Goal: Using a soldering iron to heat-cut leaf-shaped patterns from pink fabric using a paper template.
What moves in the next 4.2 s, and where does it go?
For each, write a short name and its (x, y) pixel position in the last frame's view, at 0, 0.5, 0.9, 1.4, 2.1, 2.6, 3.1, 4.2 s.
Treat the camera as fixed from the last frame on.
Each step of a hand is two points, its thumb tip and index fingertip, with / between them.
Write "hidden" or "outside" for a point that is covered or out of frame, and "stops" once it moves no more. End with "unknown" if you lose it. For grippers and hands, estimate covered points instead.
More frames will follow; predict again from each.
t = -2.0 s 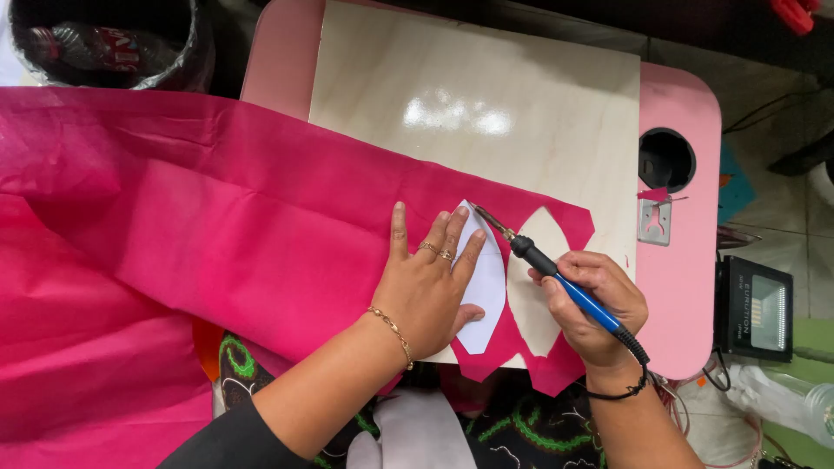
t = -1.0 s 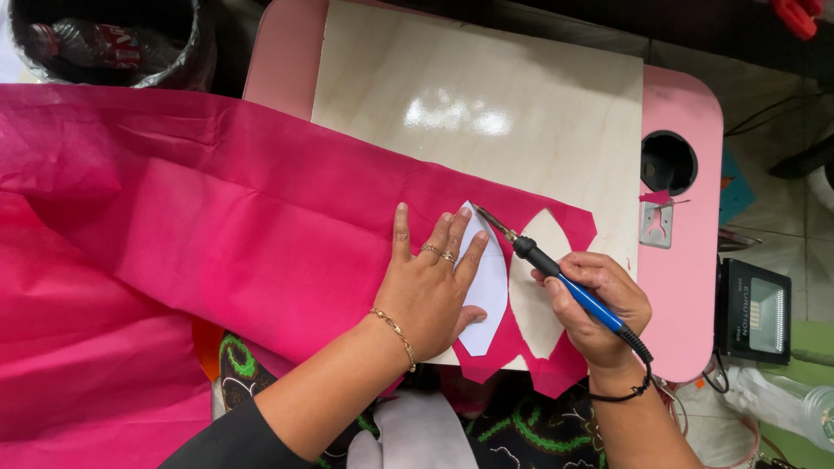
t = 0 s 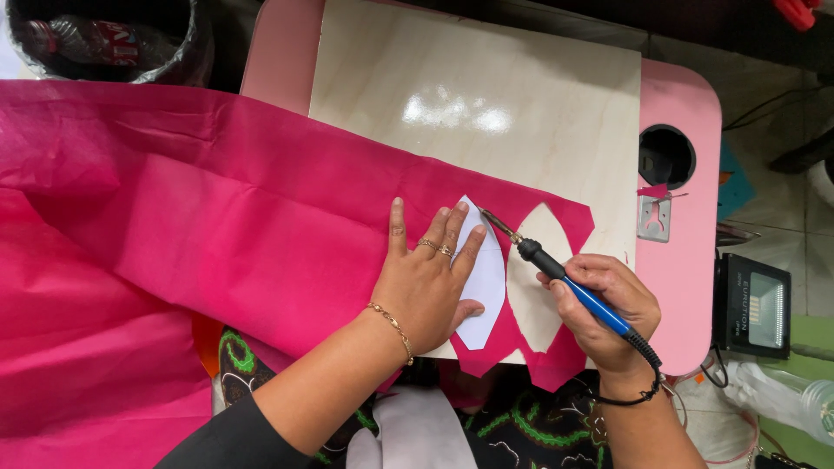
blue and black soldering iron: (566, 279) (572, 286) (576, 293) (582, 306) (582, 331) (577, 350) (573, 370) (562, 411)
right hand: (552, 279)/(563, 273) (560, 286)/(570, 279) (566, 293)/(576, 287) (568, 306)/(580, 300) (569, 328)/(581, 326) (568, 349)/(588, 350) (564, 367)/(583, 365) (551, 407)/(570, 409)

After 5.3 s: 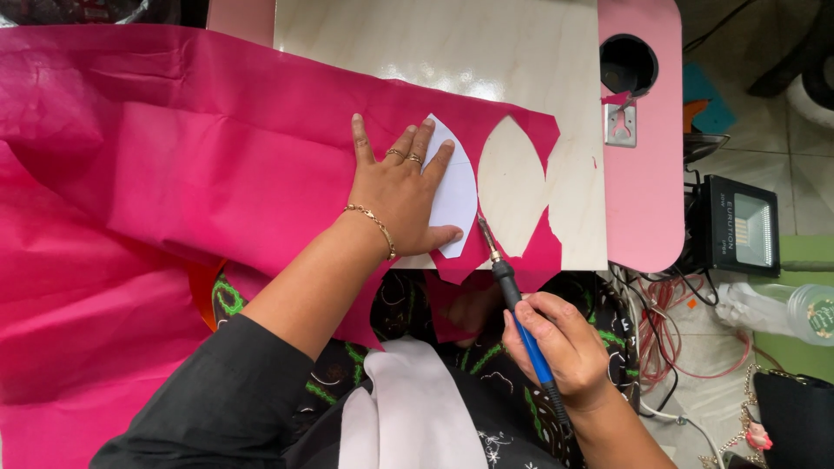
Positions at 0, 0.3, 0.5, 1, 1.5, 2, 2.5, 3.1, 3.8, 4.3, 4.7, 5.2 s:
blue and black soldering iron: (519, 314) (518, 314) (517, 314) (516, 312) (515, 311) (513, 318) (512, 319) (511, 321) (511, 310) (517, 301) (519, 280) (514, 273)
left hand: (462, 233)/(449, 142) (462, 233)/(450, 142) (462, 233)/(449, 142) (466, 234)/(468, 195) (467, 232)/(472, 195) (469, 232)/(476, 193) (468, 232)/(476, 194) (466, 236)/(479, 192) (467, 235)/(478, 193) (467, 236)/(472, 189) (466, 233)/(466, 186) (467, 232)/(464, 189)
right hand: (507, 312)/(523, 309) (507, 311)/(522, 310) (506, 310)/(521, 309) (506, 310)/(519, 309) (504, 308)/(518, 307) (503, 317)/(518, 315) (503, 317)/(517, 314) (502, 319)/(514, 316) (502, 305)/(514, 302) (508, 297)/(521, 295) (509, 275)/(522, 272) (505, 265)/(517, 265)

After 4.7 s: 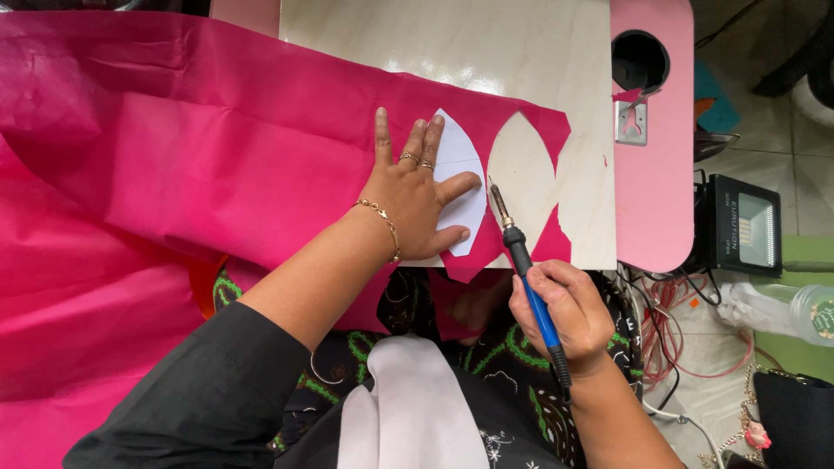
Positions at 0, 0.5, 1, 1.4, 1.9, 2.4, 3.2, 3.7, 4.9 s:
blue and black soldering iron: (529, 280) (524, 272) (524, 263) (526, 269) (527, 273) (525, 279) (524, 290) (524, 300) (519, 323)
right hand: (519, 274)/(532, 272) (515, 265)/(527, 264) (514, 257)/(526, 256) (517, 264)/(530, 263) (518, 267)/(532, 266) (517, 275)/(530, 273) (516, 285)/(528, 284) (515, 294)/(526, 293) (508, 317)/(523, 319)

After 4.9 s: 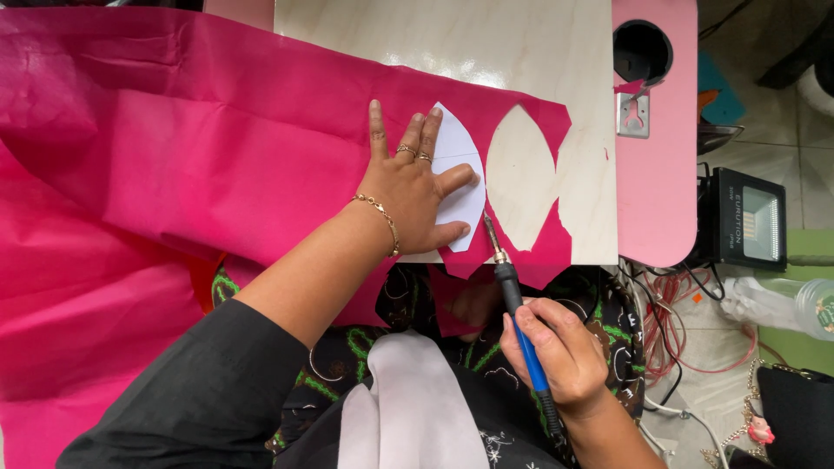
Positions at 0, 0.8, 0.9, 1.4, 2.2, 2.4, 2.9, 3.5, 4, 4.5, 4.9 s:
blue and black soldering iron: (519, 319) (501, 330) (500, 332) (493, 339) (493, 348) (492, 343) (493, 331) (488, 346) (489, 350) (489, 359) (610, 345)
right hand: (508, 314)/(523, 315) (492, 324)/(502, 323) (491, 326)/(500, 325) (484, 331)/(494, 333) (481, 342)/(494, 341) (482, 336)/(494, 336) (482, 323)/(495, 323) (478, 340)/(491, 339) (478, 343)/(492, 344) (478, 353)/(490, 353) (588, 335)/(575, 342)

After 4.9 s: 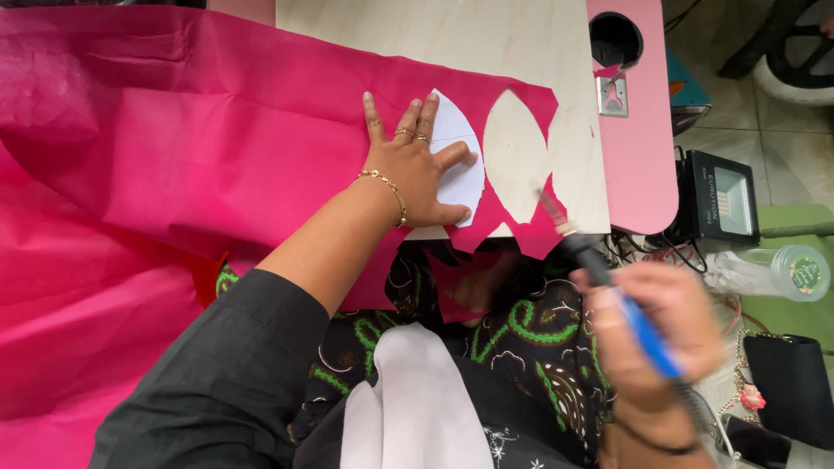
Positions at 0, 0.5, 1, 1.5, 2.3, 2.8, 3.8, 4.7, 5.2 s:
blue and black soldering iron: (615, 294) (761, 243) (724, 174) (555, 218) (509, 227) (503, 224) (491, 235) (486, 243) (485, 248)
white leaf-shaped paper template: (456, 154) (453, 145) (438, 98) (433, 92) stops
pink fabric sheet: (212, 151) (212, 151) (210, 125) (206, 131) stops
left hand: (472, 216)/(466, 159) (470, 208)/(468, 153) (459, 148)/(449, 99) (458, 146)/(452, 103) (454, 142)/(456, 115) (453, 142)/(456, 115) (455, 146)/(455, 116) stops
right hand: (594, 287)/(582, 298) (762, 249)/(772, 240) (681, 177)/(721, 161) (538, 212)/(553, 214) (501, 210)/(508, 207) (493, 211)/(502, 207) (483, 220)/(490, 218) (479, 231)/(486, 228) (476, 236)/(484, 232)

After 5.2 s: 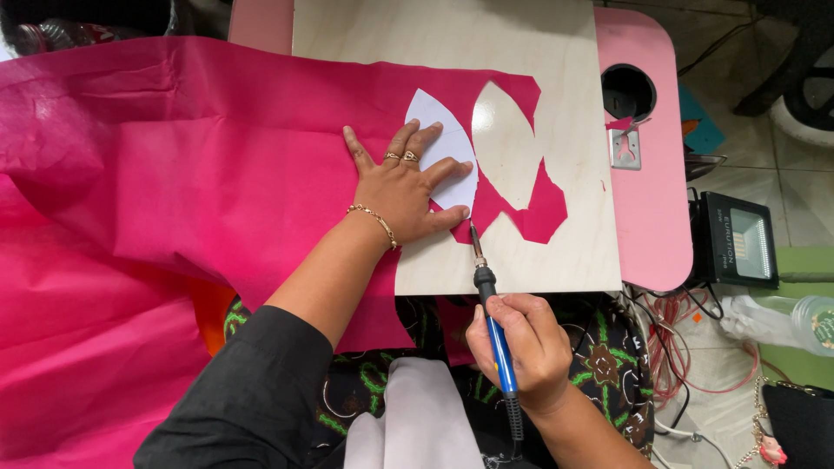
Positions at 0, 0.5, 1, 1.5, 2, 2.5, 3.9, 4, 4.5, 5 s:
blue and black soldering iron: (494, 320) (548, 323) (782, 207) (681, 233) (758, 224) (740, 200) (526, 80) (496, 77) (430, 94) (426, 94)
white leaf-shaped paper template: (442, 151) (442, 152) (440, 152) (441, 158) (437, 150) (441, 160) (441, 203) stops
pink fabric sheet: (218, 177) (218, 177) (218, 177) (211, 185) (210, 186) (213, 192) (188, 205) stops
left hand: (469, 209)/(465, 172) (470, 211)/(465, 172) (466, 210)/(465, 171) (467, 211)/(443, 139) (461, 176)/(445, 142) (470, 198)/(449, 151) (490, 260)/(453, 212) (490, 262)/(452, 213) (522, 297)/(451, 217) (521, 297)/(450, 216)
right hand: (485, 306)/(493, 304) (535, 301)/(548, 303) (752, 192)/(781, 183) (660, 223)/(674, 221) (741, 220)/(764, 207) (717, 199)/(733, 186) (517, 87)/(516, 87) (487, 89)/(485, 87) (426, 113)/(430, 114) (421, 115)/(427, 112)

